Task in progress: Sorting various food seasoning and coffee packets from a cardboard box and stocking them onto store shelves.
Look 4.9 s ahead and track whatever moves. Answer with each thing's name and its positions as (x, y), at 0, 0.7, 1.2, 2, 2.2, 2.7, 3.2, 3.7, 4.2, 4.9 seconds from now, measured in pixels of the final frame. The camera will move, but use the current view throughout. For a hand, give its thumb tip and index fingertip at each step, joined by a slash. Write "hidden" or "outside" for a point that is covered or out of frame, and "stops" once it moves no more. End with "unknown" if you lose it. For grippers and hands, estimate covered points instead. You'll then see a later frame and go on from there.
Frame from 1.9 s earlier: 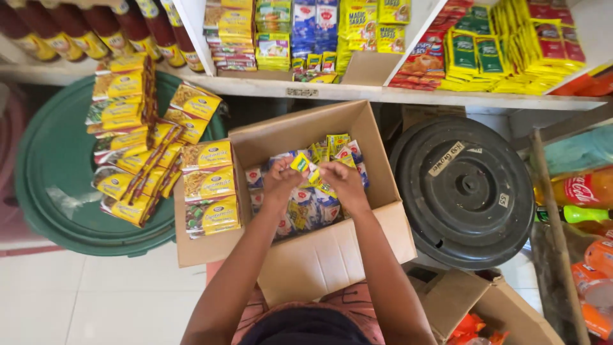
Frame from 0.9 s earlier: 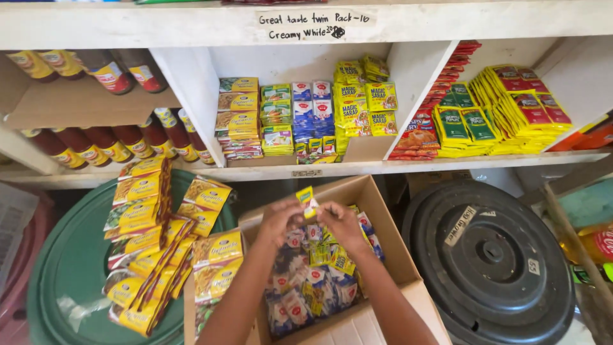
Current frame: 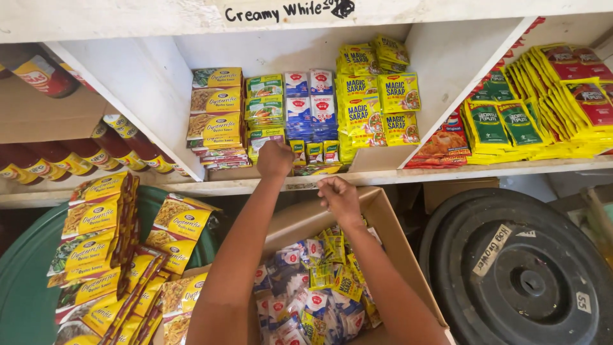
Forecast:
left hand: (288, 145)/(282, 153) (286, 156)/(284, 154) (286, 145)/(279, 164) (279, 140)/(292, 154) (274, 141)/(288, 151) (213, 195)/(238, 193) (312, 278)/(316, 281) (325, 326)/(325, 323) (316, 297)/(313, 287) (311, 325)/(308, 317)
right hand: (320, 184)/(318, 187) (319, 193)/(319, 195) (321, 202)/(320, 203) (324, 209)/(324, 211) (338, 217)/(336, 218) (382, 278)/(376, 256) (371, 294)/(374, 290) (371, 291)/(375, 287) (371, 293)/(377, 289) (375, 297)/(379, 294)

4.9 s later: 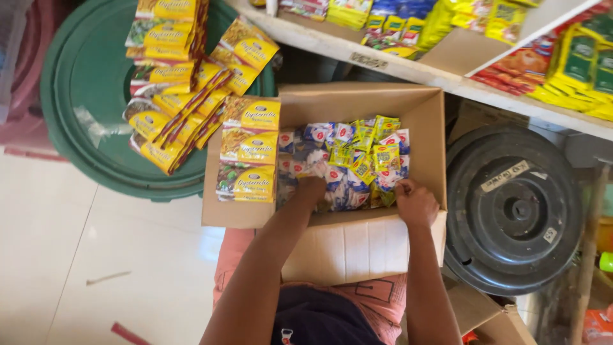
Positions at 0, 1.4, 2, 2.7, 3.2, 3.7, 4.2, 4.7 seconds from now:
yellow Magic Sarap sachet: hidden (333, 167) (402, 194) (384, 193) (384, 193) (384, 193) hidden hidden
blue and white twin sachet strip: hidden hidden hidden (326, 131) (320, 132) (336, 140) (361, 204) (377, 222)
left hand: (324, 195)/(322, 190) (333, 191)/(325, 192) (325, 163)/(329, 162) (332, 140)/(334, 129) (327, 140)/(321, 136) (338, 141)/(336, 138) (341, 218)/(349, 203) (335, 238)/(328, 235)
right hand: (397, 183)/(401, 184) (360, 194)/(357, 195) (428, 190)/(430, 183) (435, 176)/(435, 171) (434, 175)/(434, 170) (407, 178)/(406, 174) (392, 187)/(384, 181) (433, 231)/(430, 222)

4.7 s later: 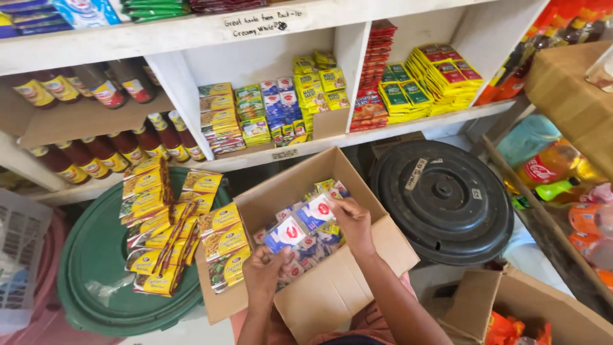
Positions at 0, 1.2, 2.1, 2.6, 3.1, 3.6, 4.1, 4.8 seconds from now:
blue and white twin sachet strip: (302, 222) (286, 247) (281, 193) (279, 186) (273, 150) (261, 98) (261, 90) (261, 91)
left hand: (286, 250)/(283, 253) (278, 244)/(278, 237) (263, 190)/(264, 189) (256, 184)/(261, 185) (256, 150)/(256, 149) (249, 92)/(249, 91) (251, 82)/(251, 81) (249, 79)/(248, 83)
right hand: (331, 205)/(327, 203) (293, 227)/(287, 222) (305, 210)/(306, 215) (310, 195)/(308, 198) (297, 166)/(298, 171) (277, 114)/(277, 116) (271, 101)/(271, 103) (270, 105)/(271, 108)

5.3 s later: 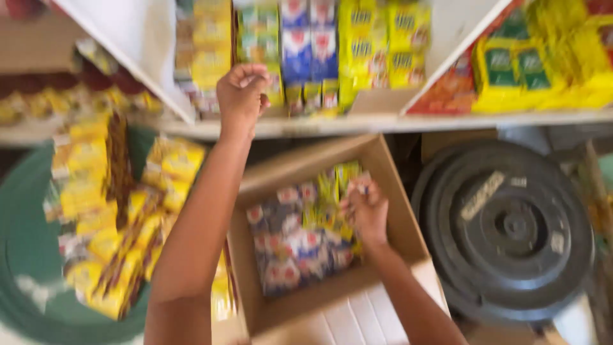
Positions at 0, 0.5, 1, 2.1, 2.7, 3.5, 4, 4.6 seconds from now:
left hand: (266, 78)/(264, 72) (263, 119)/(267, 111) (261, 32)/(275, 33) (273, 35)/(283, 35) (273, 45)/(281, 45) (281, 212)/(286, 209) (316, 200)/(293, 189) (283, 214)/(286, 205)
right hand: (351, 186)/(350, 181) (326, 176)/(326, 164) (327, 48)/(324, 38) (335, 59)/(323, 53) (332, 57)/(325, 52) (336, 244)/(336, 236) (328, 250)/(330, 241) (323, 232)/(322, 219)

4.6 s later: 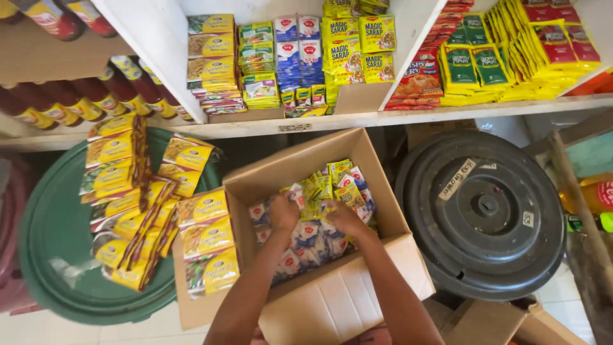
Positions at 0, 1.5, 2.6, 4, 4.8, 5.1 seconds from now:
blue and white twin sachet strip: (291, 196) outside (227, 297) (278, 29) (280, 29) (270, 19)
left hand: (287, 201)/(289, 193) (221, 337)/(215, 313) (218, 214)/(228, 202) (293, 16)/(291, 15) outside/(290, 7) (299, 18)/(303, 14)
right hand: (322, 214)/(321, 205) (336, 289)/(337, 281) (304, 249)/(305, 252) (314, 57)/(312, 61) (311, 62)/(317, 58) (304, 87)/(305, 80)

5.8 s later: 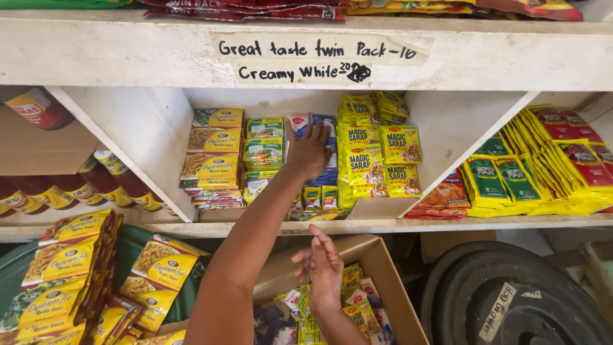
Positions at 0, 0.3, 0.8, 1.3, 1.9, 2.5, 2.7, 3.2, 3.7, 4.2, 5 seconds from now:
blue and white twin sachet strip: hidden hidden hidden hidden (281, 329) (316, 335) (317, 332) (296, 318) (305, 317) (286, 308) (271, 298)
left hand: (331, 148)/(326, 125) (314, 144)/(306, 129) (264, 292)/(274, 288) (266, 312)/(273, 306) outside/(289, 327) (317, 328)/(315, 328) (317, 324)/(317, 325) (261, 299)/(271, 289) (283, 313)/(285, 312) (267, 315)/(263, 306) (235, 276)/(241, 275)
right hand: (317, 240)/(311, 227) (345, 270)/(339, 257) (330, 330)/(327, 322) (327, 331)/(327, 327) (327, 322)/(328, 318) (320, 319)/(335, 338) (318, 325)/(325, 332) (320, 330)/(323, 329) (326, 308)/(326, 308) (319, 315)/(318, 308) (312, 326)/(309, 328)

